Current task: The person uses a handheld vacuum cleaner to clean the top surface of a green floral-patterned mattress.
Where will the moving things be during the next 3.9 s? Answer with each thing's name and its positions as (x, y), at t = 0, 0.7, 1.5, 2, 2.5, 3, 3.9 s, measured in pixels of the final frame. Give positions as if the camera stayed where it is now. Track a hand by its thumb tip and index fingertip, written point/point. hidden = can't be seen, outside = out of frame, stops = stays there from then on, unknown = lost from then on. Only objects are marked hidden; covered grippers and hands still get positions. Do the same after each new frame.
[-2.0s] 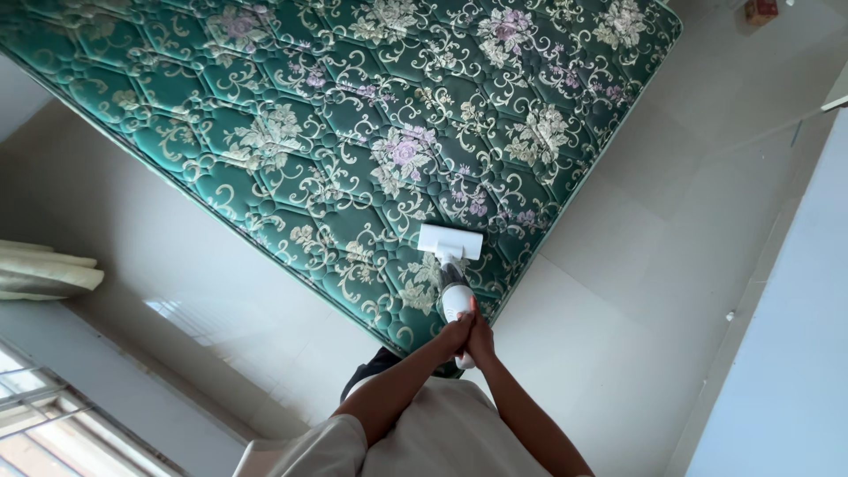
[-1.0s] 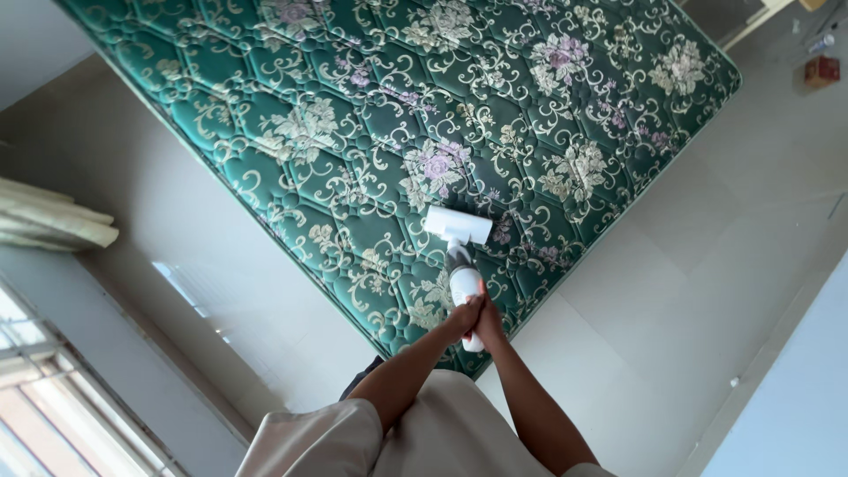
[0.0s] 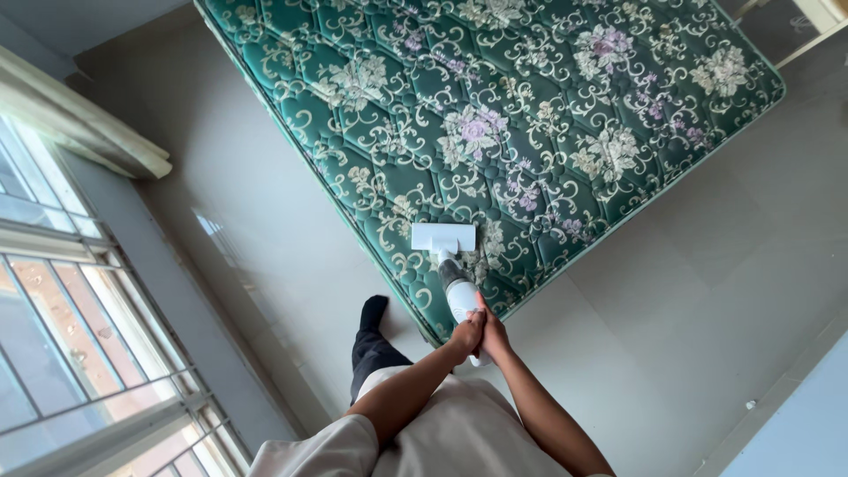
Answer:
white handheld vacuum cleaner: (456, 281) (417, 217) (390, 258) (367, 262) (332, 197) (312, 165) (315, 180)
left hand: (481, 305)/(486, 329) (436, 239)/(439, 265) (415, 281)/(419, 314) (382, 287)/(399, 304) (346, 220)/(363, 245) (324, 186)/(341, 209) (332, 198)/(347, 223)
right hand: (477, 303)/(476, 288) (425, 244)/(437, 228) (402, 287)/(410, 264) (377, 295)/(383, 271) (342, 229)/(350, 208) (318, 194)/(331, 175) (324, 206)/(334, 186)

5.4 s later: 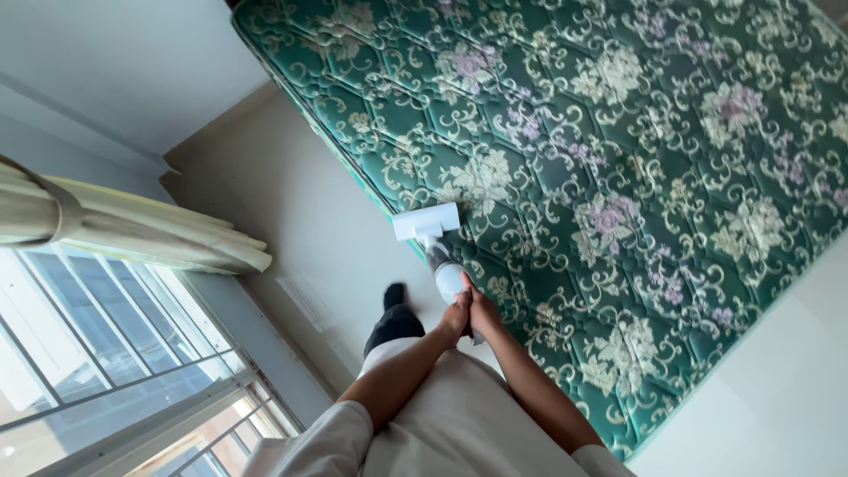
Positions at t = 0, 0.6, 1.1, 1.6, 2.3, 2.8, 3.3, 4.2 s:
white handheld vacuum cleaner: (444, 264) (402, 202) (384, 168) (388, 192) (353, 134) (335, 106) (334, 123) (291, 59)
left hand: (465, 285)/(478, 306) (424, 219)/(436, 242) (403, 188)/(416, 213) (410, 209)/(424, 230) (379, 152)/(395, 173) (353, 119)/(368, 143) (357, 140)/(375, 165) (308, 71)/(328, 93)
right hand: (459, 294)/(463, 271) (421, 220)/(420, 203) (401, 190)/(401, 172) (404, 215)/(408, 195) (371, 152)/(372, 132) (344, 132)/(354, 109) (345, 141)/(346, 115) (302, 82)/(310, 65)

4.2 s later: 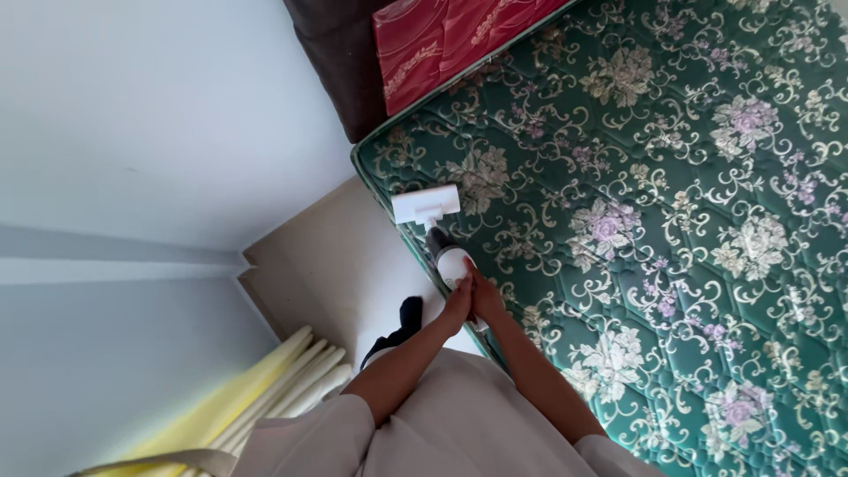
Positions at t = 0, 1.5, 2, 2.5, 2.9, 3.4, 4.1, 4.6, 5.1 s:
white handheld vacuum cleaner: (445, 249) (392, 187) (407, 219) (411, 276) (405, 265) (400, 210) (436, 261) (480, 315) (491, 327)
left hand: (468, 271)/(481, 288) (411, 199)/(424, 225) (426, 243)/(433, 266) (421, 302)/(401, 329) (415, 267)/(404, 287) (387, 208)/(373, 222) (419, 252)/(397, 249) (465, 308)/(441, 297) (478, 320)/(455, 309)
right hand: (460, 282)/(466, 257) (401, 212)/(412, 192) (409, 247)/(425, 228) (402, 300)/(426, 291) (416, 273)/(387, 268) (379, 207)/(371, 196) (410, 250)/(423, 261) (454, 308)/(466, 325) (467, 316)/(475, 330)

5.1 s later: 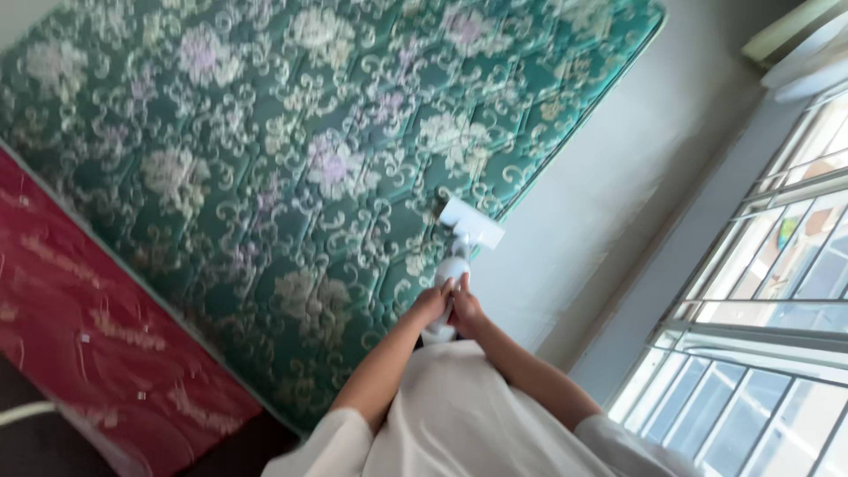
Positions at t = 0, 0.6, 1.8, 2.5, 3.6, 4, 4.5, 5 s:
white handheld vacuum cleaner: (456, 261) (449, 260) (508, 179) (519, 166) (576, 104) (571, 108) (596, 81) (632, 38)
left hand: (453, 276)/(447, 296) (444, 278)/(440, 297) (505, 190)/(497, 214) (514, 176)/(502, 202) (573, 112)/(557, 141) (565, 116)/(551, 145) (592, 93)/(581, 120) (629, 47)/(616, 75)
right hand: (451, 287)/(462, 273) (445, 289)/(456, 273) (503, 205)/(515, 195) (511, 192)/(523, 185) (567, 128)/(579, 123) (563, 131)/(571, 130) (589, 107)/(597, 104) (628, 59)/(636, 58)

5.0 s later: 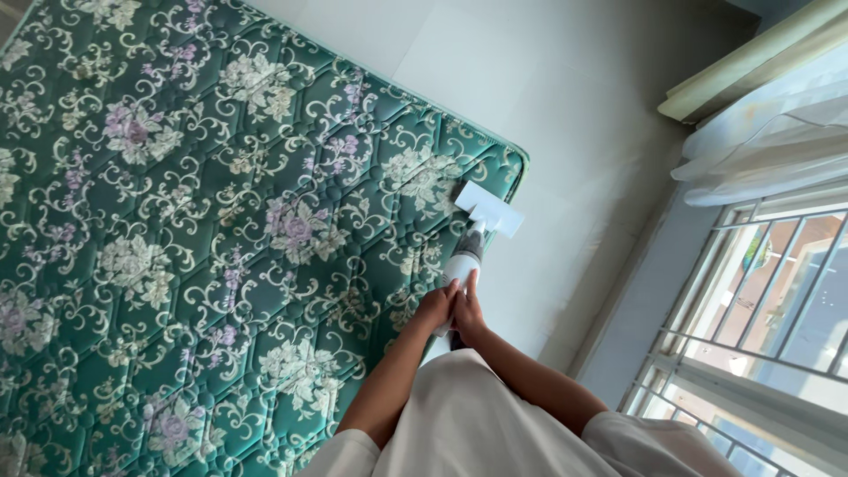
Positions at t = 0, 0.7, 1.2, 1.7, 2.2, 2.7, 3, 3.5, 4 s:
white handheld vacuum cleaner: (465, 254) (457, 269) (473, 246) (506, 186) (512, 199) (530, 206) (521, 173) (495, 125) (500, 120)
left hand: (456, 281)/(457, 295) (447, 290)/(446, 312) (470, 264)/(463, 285) (502, 207)/(502, 230) (505, 220)/(513, 239) (550, 218)/(554, 237) (554, 186)/(547, 204) (531, 128)/(531, 144) (527, 114)/(536, 137)
right hand: (460, 291)/(475, 273) (451, 300)/(466, 285) (472, 272)/(478, 260) (508, 215)/(517, 203) (515, 224)/(523, 208) (543, 231)/(546, 203) (541, 211)/(530, 174) (523, 146)/(511, 115) (523, 141)/(506, 109)

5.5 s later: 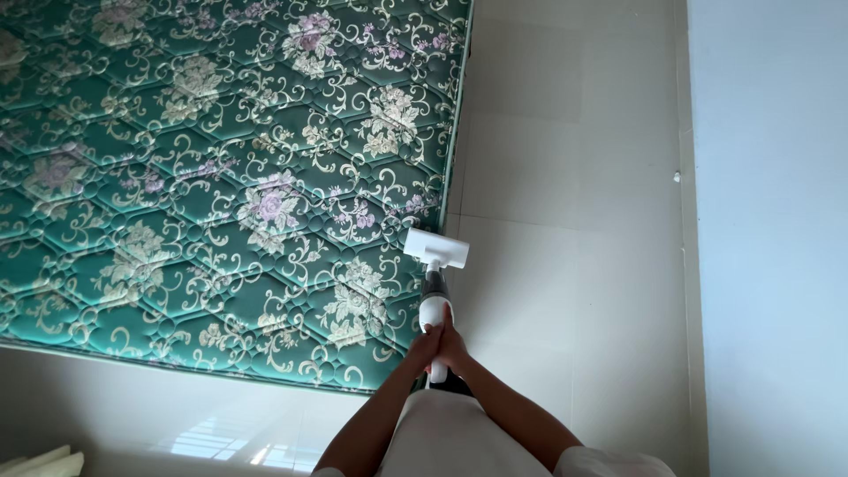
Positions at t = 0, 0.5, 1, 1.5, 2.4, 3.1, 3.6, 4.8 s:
white handheld vacuum cleaner: (435, 294) (430, 312) (435, 284) (453, 225) (433, 222) (429, 211) (433, 171) (441, 175)
left hand: (440, 320)/(442, 341) (433, 337)/(442, 353) (436, 308)/(445, 327) (452, 252)/(454, 266) (429, 255)/(441, 265) (437, 234)/(440, 253) (441, 196)/(444, 216) (452, 195)/(460, 217)
right hand: (422, 349)/(451, 299) (415, 342)/(444, 308) (422, 321)/(443, 280) (443, 258)/(459, 227) (435, 256)/(441, 228) (430, 235)/(440, 211) (433, 206)/(446, 172) (445, 204)/(454, 177)

